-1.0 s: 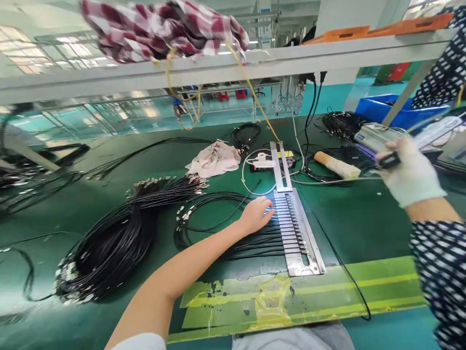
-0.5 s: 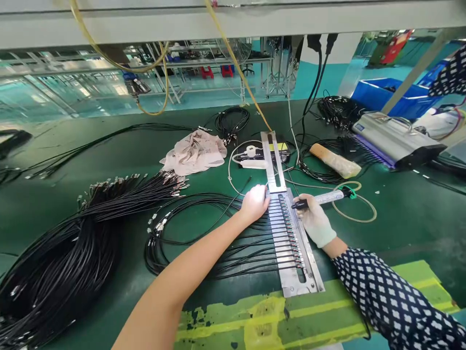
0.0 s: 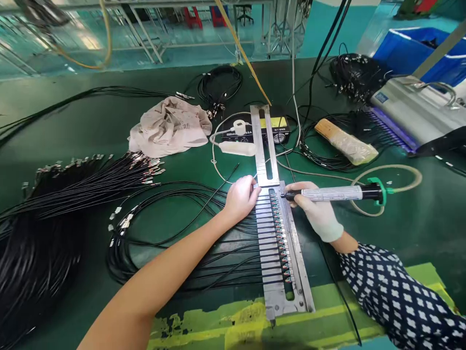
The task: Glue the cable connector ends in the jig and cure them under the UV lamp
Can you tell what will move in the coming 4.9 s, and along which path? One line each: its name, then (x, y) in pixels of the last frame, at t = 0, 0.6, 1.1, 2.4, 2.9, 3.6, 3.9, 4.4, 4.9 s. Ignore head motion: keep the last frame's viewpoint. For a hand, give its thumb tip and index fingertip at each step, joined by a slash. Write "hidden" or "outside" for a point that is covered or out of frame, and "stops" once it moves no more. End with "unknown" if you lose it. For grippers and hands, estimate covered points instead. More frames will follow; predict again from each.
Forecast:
glue dispenser syringe with white label: (333, 193) (317, 195) stops

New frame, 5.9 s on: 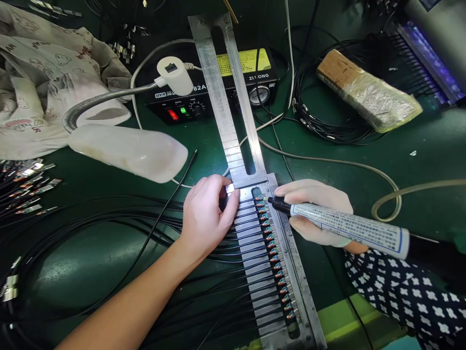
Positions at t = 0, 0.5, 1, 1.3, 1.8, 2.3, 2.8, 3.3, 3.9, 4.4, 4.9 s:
glue dispenser syringe with white label: (354, 227) (357, 229) (361, 241) (358, 237) (359, 236) (361, 237) (359, 234) (358, 234) (362, 236) (359, 235) (354, 231)
right hand: (286, 220)/(286, 205) (288, 222)/(286, 207) (291, 233)/(290, 216) (291, 227)/(288, 212) (290, 227)/(289, 212) (290, 231)/(290, 214) (290, 227)/(287, 209) (289, 225)/(287, 209) (291, 229)/(290, 214) (289, 227)/(287, 212) (287, 224)/(284, 208)

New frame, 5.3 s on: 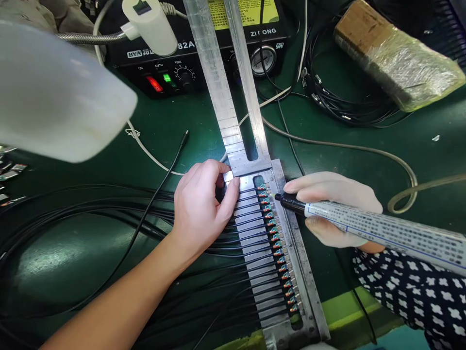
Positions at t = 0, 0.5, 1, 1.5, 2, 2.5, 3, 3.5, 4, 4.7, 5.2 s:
glue dispenser syringe with white label: (387, 230) (391, 235) (388, 232) (390, 232) (391, 235) (390, 235) (425, 269) (396, 249) (397, 251) (395, 249) (405, 280)
right hand: (297, 220)/(296, 199) (300, 224)/(300, 207) (296, 220)/(297, 202) (296, 221)/(297, 204) (297, 225)/(298, 206) (297, 223)/(297, 208) (314, 247)/(316, 221) (300, 232)/(299, 214) (301, 239)/(301, 216) (300, 232)/(299, 215) (304, 258)/(306, 232)

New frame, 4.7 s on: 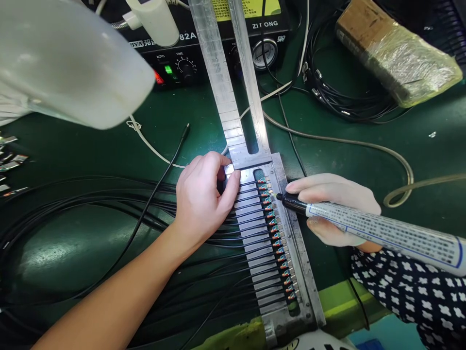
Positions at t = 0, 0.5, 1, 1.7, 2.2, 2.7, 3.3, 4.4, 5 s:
glue dispenser syringe with white label: (387, 232) (396, 260) (393, 253) (395, 252) (393, 248) (394, 249) (410, 263) (401, 264) (398, 261)
right hand: (299, 221)/(298, 203) (302, 245)/(304, 219) (301, 237)/(303, 217) (303, 238)/(303, 217) (301, 235)/(302, 215) (301, 238)/(302, 215) (311, 245)/(310, 223) (306, 247)/(307, 227) (307, 250)/(307, 226)

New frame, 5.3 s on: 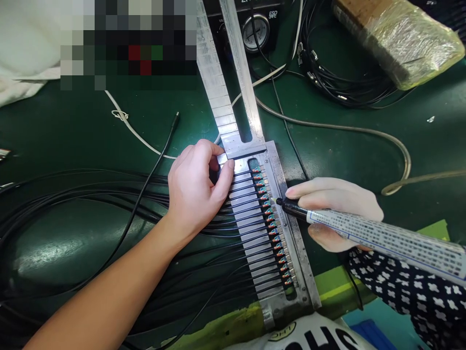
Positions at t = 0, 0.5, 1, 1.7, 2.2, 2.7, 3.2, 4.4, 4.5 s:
glue dispenser syringe with white label: (388, 239) (397, 246) (396, 260) (400, 261) (395, 259) (430, 289) (402, 274) stops
right hand: (299, 235)/(301, 210) (302, 236)/(305, 212) (301, 244)/(302, 221) (304, 248)/(305, 225) (302, 244)/(303, 221) (321, 259)/(316, 233) (305, 255)/(308, 234) stops

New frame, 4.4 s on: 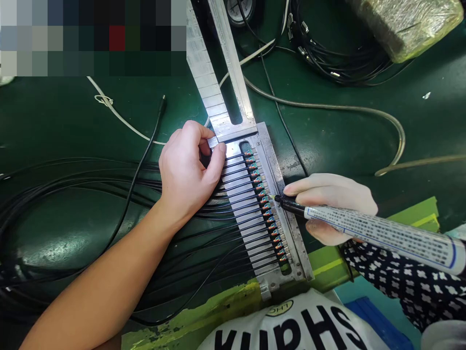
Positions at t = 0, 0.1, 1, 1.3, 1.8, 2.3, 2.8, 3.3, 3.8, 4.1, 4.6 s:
glue dispenser syringe with white label: (383, 234) (382, 234) (395, 249) (387, 255) (385, 253) (389, 255) (384, 249) (407, 273) (388, 260) (392, 266) (392, 265)
right hand: (294, 228)/(297, 208) (295, 227)/(298, 207) (304, 240)/(303, 212) (301, 244)/(302, 221) (298, 234)/(300, 219) (299, 239)/(302, 221) (296, 238)/(301, 219) (308, 251)/(307, 230) (302, 250)/(302, 226) (304, 254)/(304, 230) (303, 251)/(303, 229)

